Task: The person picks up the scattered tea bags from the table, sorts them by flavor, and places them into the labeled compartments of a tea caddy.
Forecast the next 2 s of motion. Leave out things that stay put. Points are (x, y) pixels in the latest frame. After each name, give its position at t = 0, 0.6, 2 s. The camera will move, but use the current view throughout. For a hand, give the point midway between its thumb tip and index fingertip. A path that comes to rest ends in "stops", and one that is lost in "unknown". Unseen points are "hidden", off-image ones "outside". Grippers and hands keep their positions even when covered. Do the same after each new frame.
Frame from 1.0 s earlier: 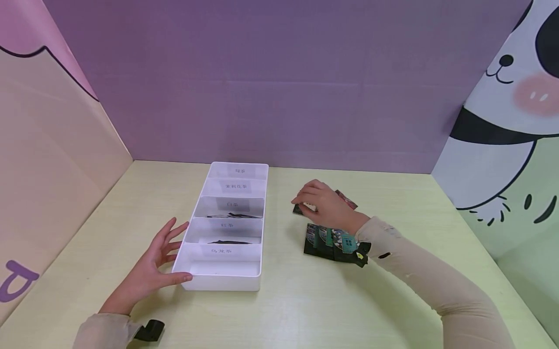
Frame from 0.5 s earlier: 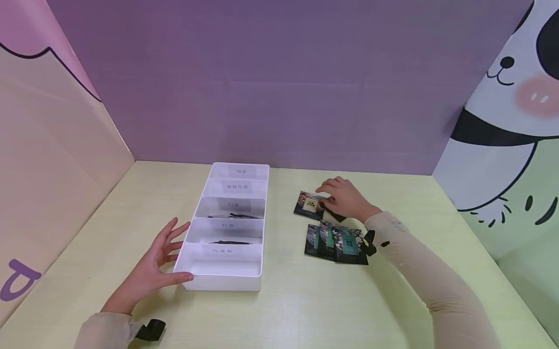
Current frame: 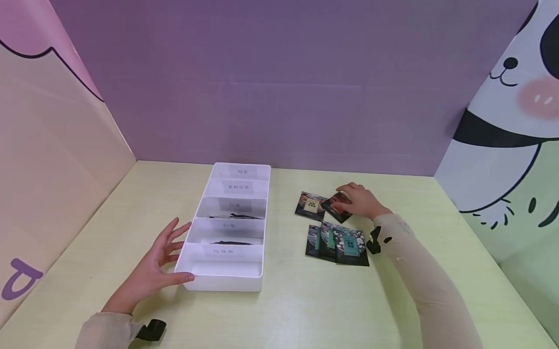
right hand: (326, 197) (327, 196) (337, 187)

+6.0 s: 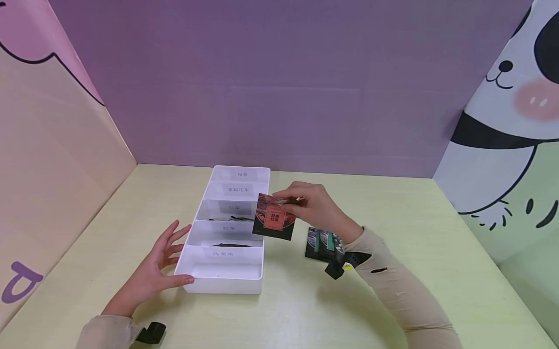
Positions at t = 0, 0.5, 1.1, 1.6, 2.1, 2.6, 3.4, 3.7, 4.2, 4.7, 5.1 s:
tea bag with red label: (274, 216) (260, 214) (246, 219) (245, 227) (244, 234) (239, 241) (233, 244) (234, 244) (241, 243) stops
right hand: (271, 202) (258, 201) (246, 207) (243, 215) (241, 225) (238, 237) (241, 244) (242, 246) (259, 231) (284, 203) (296, 200)

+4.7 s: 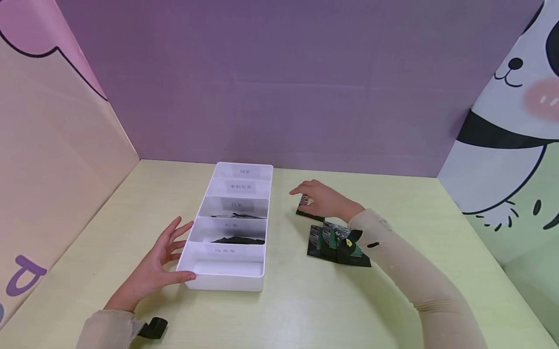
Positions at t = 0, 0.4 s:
right hand: (286, 201) (298, 198)

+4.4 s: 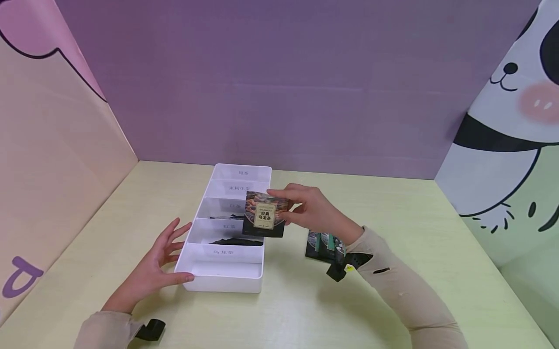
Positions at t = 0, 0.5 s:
tea bag with yellow label: (265, 214) (242, 234)
right hand: (266, 205) (246, 224)

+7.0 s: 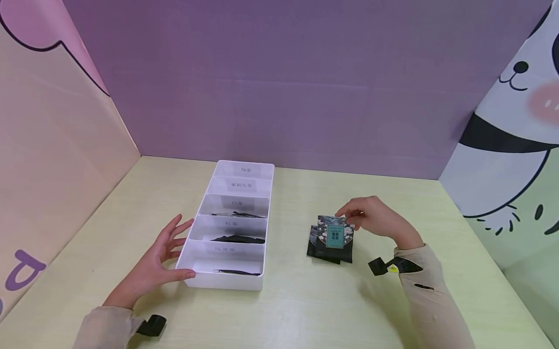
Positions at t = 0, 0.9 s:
tea bag with teal label: (335, 237) (303, 190)
right hand: (334, 218) (305, 174)

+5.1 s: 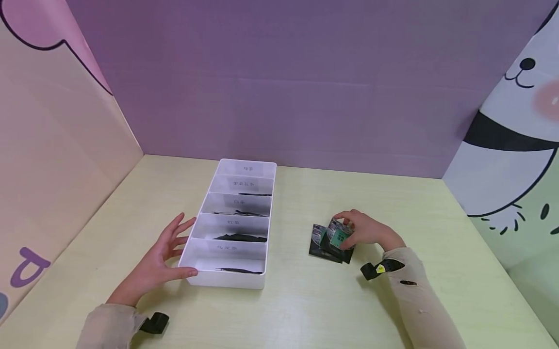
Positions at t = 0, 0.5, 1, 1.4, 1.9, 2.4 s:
tea bag with green label: (338, 239) (340, 238) (340, 238) (338, 232) (333, 219) (316, 195)
right hand: (327, 231) (329, 232) (337, 224) (338, 217) (336, 206) (319, 181)

